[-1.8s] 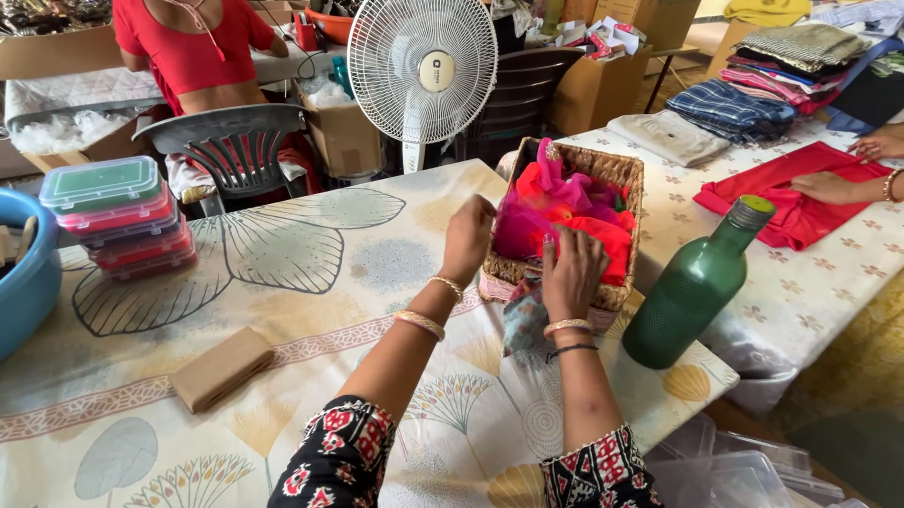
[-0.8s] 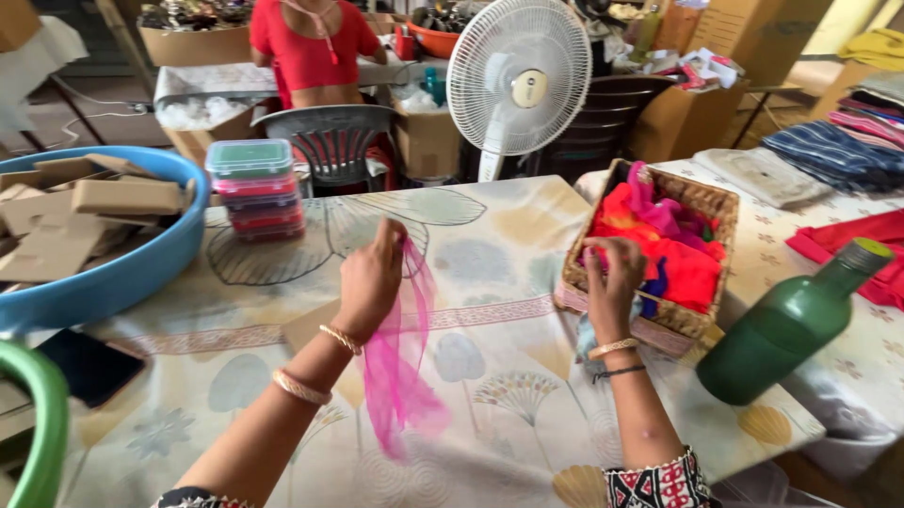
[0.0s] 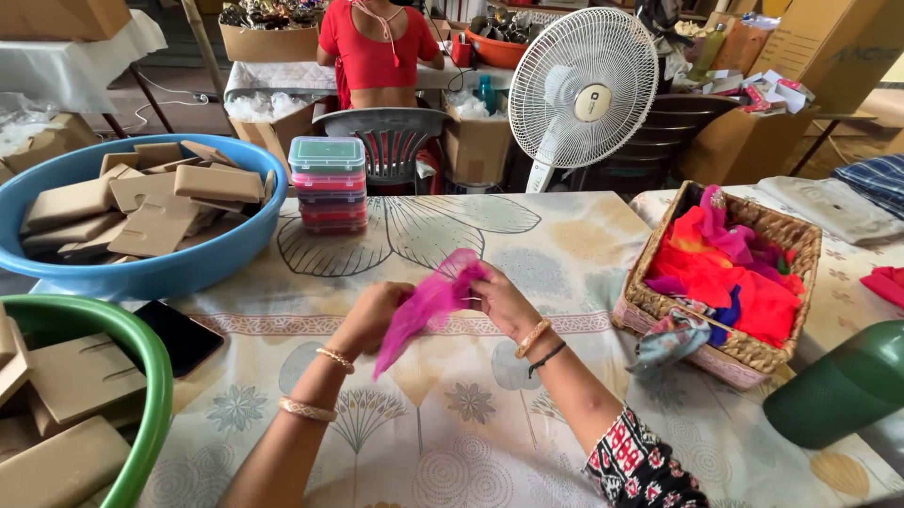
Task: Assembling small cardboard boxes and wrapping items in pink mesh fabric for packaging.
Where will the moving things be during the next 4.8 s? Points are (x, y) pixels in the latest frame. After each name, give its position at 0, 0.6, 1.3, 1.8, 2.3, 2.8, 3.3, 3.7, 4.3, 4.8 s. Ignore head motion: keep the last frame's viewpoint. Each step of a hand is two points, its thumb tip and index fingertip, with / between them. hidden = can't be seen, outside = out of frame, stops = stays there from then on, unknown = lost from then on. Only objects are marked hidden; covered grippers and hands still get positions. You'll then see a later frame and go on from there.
pink mesh fabric: (429, 302) (421, 307) (438, 321) (436, 321) (428, 338) (421, 334) (439, 330) (424, 325) (430, 328) (436, 332)
left hand: (424, 315)/(420, 301) (379, 274)/(384, 274) (390, 294)/(392, 289) (447, 349)/(452, 343) (492, 395)/(492, 347) (457, 339)/(454, 338) (476, 368)/(474, 321) (455, 388)/(462, 348) (482, 382)/(495, 359) (485, 379)/(499, 353)
right hand: (466, 281)/(457, 272) (476, 281)/(464, 287) (485, 291)/(487, 287) (480, 296)/(485, 292) (466, 290)/(467, 312) (464, 329)/(454, 314) (488, 296)/(490, 294) (435, 363)/(427, 371) (444, 342)/(438, 313) (461, 303)/(458, 305)

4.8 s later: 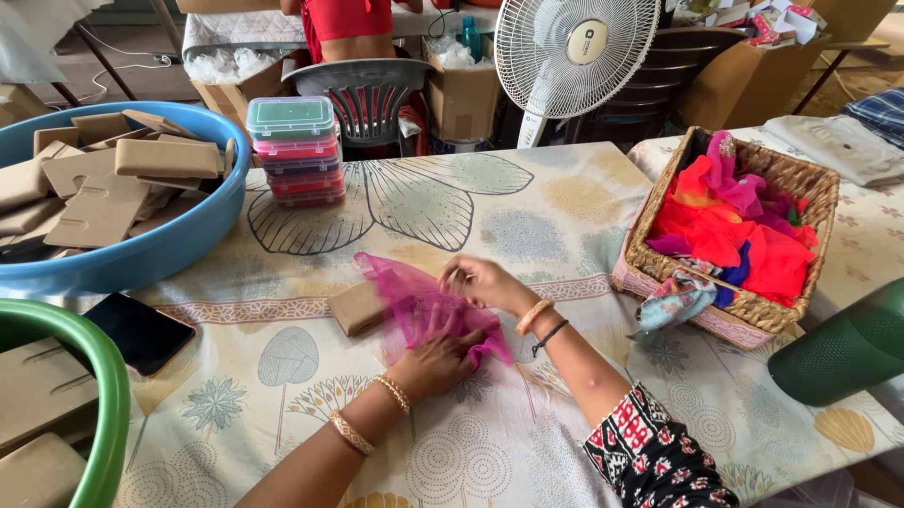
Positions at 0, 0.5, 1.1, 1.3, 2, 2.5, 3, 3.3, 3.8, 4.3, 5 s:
pink mesh fabric: (427, 308) (427, 307) (425, 308) (433, 304) (435, 313) (444, 317) (436, 320) (439, 306) (440, 325) (444, 342) (449, 333)
small brown cardboard box: (364, 305) (364, 305) (364, 305) (364, 305) (364, 305) (364, 305) (364, 305) (364, 305) (370, 298) (476, 265) (455, 298)
left hand: (481, 353)/(494, 325) (477, 356)/(491, 326) (471, 360)/(484, 332) (472, 362)/(487, 328) (500, 383)/(502, 351) (526, 448)/(548, 388) (532, 475)/(560, 414) (458, 351)/(459, 350) (363, 332)/(348, 277) (454, 298)/(444, 246) (440, 327)/(434, 272)
right hand: (452, 276)/(449, 277) (454, 271)/(454, 274) (445, 317)/(442, 313) (464, 267)/(463, 268) (455, 302)/(459, 286) (489, 276)/(468, 251) (440, 299)/(448, 259) (436, 310)/(448, 254) (437, 308)/(456, 253) (436, 309)/(461, 264) (477, 300)/(465, 260)

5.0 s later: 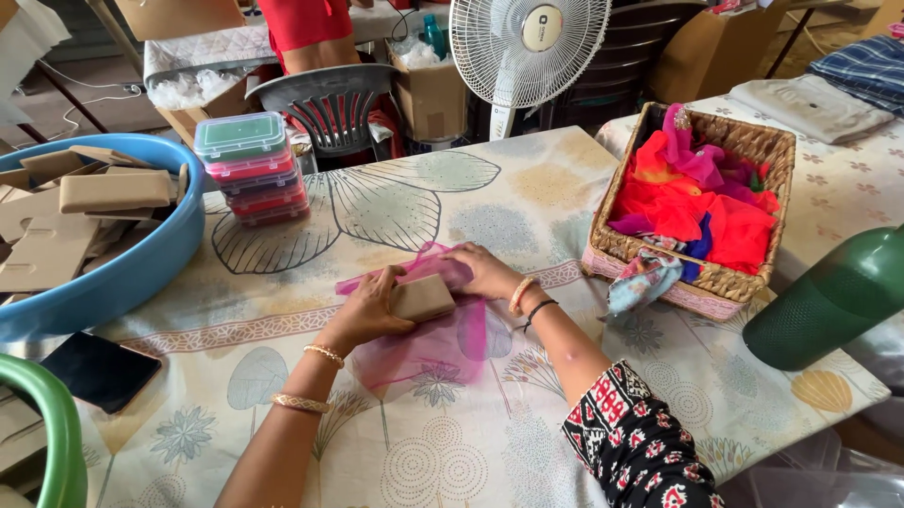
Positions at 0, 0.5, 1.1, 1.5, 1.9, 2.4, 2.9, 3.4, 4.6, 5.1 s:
left hand: (413, 329)/(403, 274) (417, 329)/(410, 277) (363, 268)/(361, 267) (384, 285)/(384, 284) (403, 324)/(405, 315) (405, 294)/(397, 290) (408, 325)/(408, 311) (404, 298)/(404, 298) (420, 321)/(428, 290) (421, 321)/(429, 288)
right hand: (452, 297)/(437, 258) (452, 276)/(450, 226) (456, 262)/(446, 246) (480, 287)/(469, 293) (455, 314)/(437, 286) (453, 280)/(460, 280) (457, 314)/(493, 305) (458, 299)/(453, 284) (486, 300)/(511, 303) (473, 295)/(451, 272)

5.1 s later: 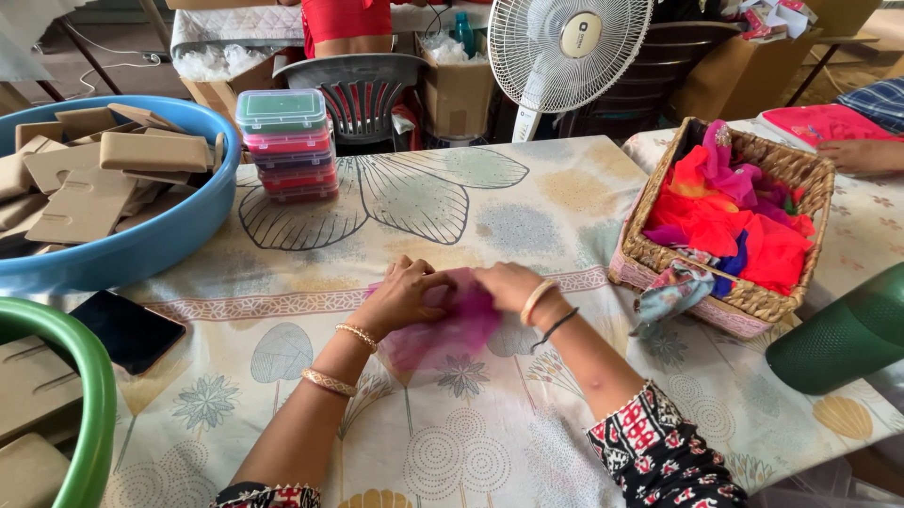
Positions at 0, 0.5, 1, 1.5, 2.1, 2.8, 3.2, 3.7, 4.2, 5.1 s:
pink mesh fabric: (444, 325) (442, 333) (445, 330) (441, 331) (435, 310) (458, 297) (447, 295) (450, 298) (459, 294) (457, 305)
left hand: (443, 316)/(454, 285) (442, 316)/(450, 282) (444, 319)/(448, 285) (434, 324)/(438, 282) (480, 373)/(451, 348) (453, 279)/(464, 269) (450, 270)/(443, 257) (455, 263)/(439, 272) (464, 275)/(445, 279) (456, 293)/(459, 286)
right hand: (493, 295)/(473, 271) (452, 271)/(450, 261) (487, 307)/(471, 296) (469, 310)/(466, 287) (465, 312)/(461, 286) (468, 299)/(455, 279) (470, 309)/(461, 306) (486, 310)/(471, 291) (489, 268)/(497, 265) (511, 316)/(506, 314)

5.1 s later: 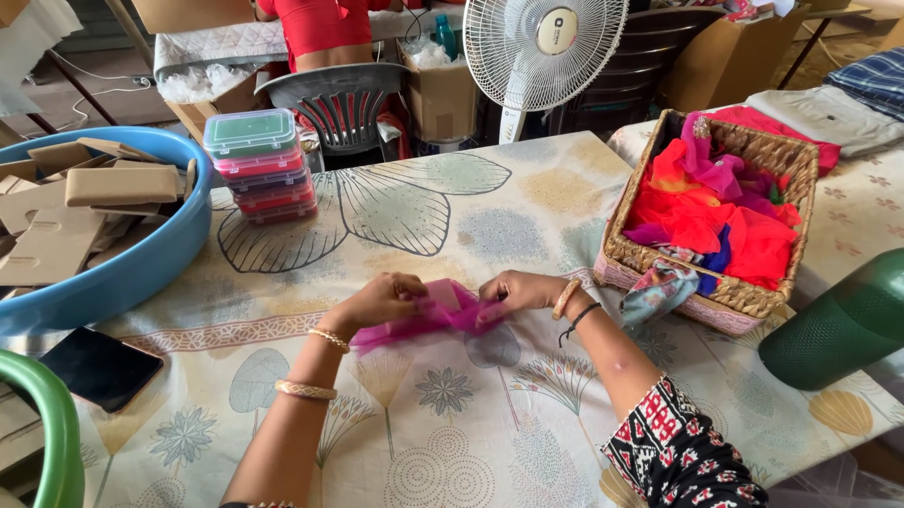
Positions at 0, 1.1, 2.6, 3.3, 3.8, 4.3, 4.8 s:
pink mesh fabric: (428, 313) (429, 330) (427, 339) (408, 328) (421, 315) (423, 311) (436, 309)
left hand: (425, 302)/(429, 294) (437, 332)/(438, 289) (438, 325)/(439, 333) (356, 324)/(353, 319) (414, 368)/(423, 322) (439, 309)/(442, 304) (444, 284)/(438, 280)
right hand: (483, 322)/(480, 320) (499, 280)/(494, 280) (444, 298)/(430, 286) (450, 325)/(437, 304) (447, 327)/(438, 303) (442, 314)/(443, 299) (439, 307)/(448, 300)

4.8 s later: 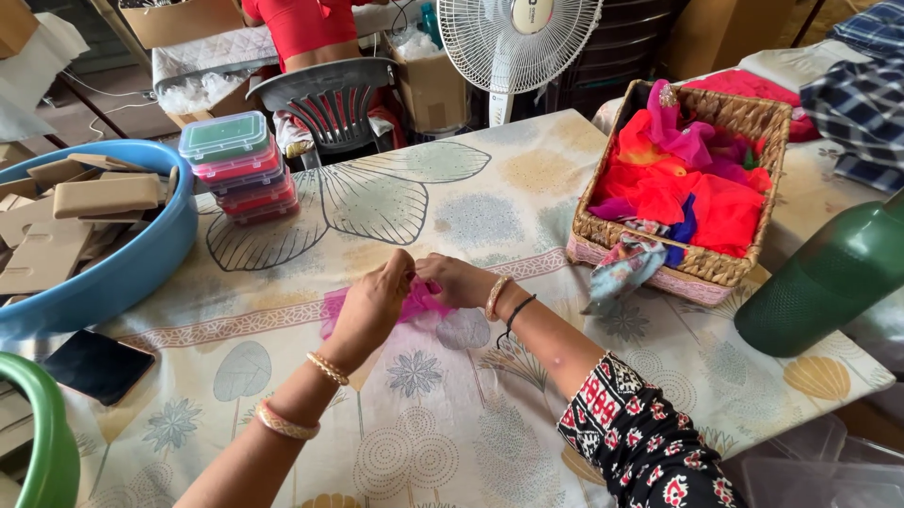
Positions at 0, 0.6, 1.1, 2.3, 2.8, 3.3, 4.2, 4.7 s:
left hand: (412, 277)/(406, 274) (403, 249)/(399, 243) (392, 331)/(391, 322) (382, 282)/(367, 286) (377, 277)/(363, 279) (367, 280)/(376, 278) (408, 295)/(401, 282) (428, 302)/(406, 269)
right hand: (417, 301)/(424, 293) (421, 311)/(408, 300) (433, 308)/(414, 300) (426, 275)/(434, 271) (440, 268)/(450, 266) (424, 292)/(407, 280) (425, 280)/(415, 268) (444, 262)/(446, 254)

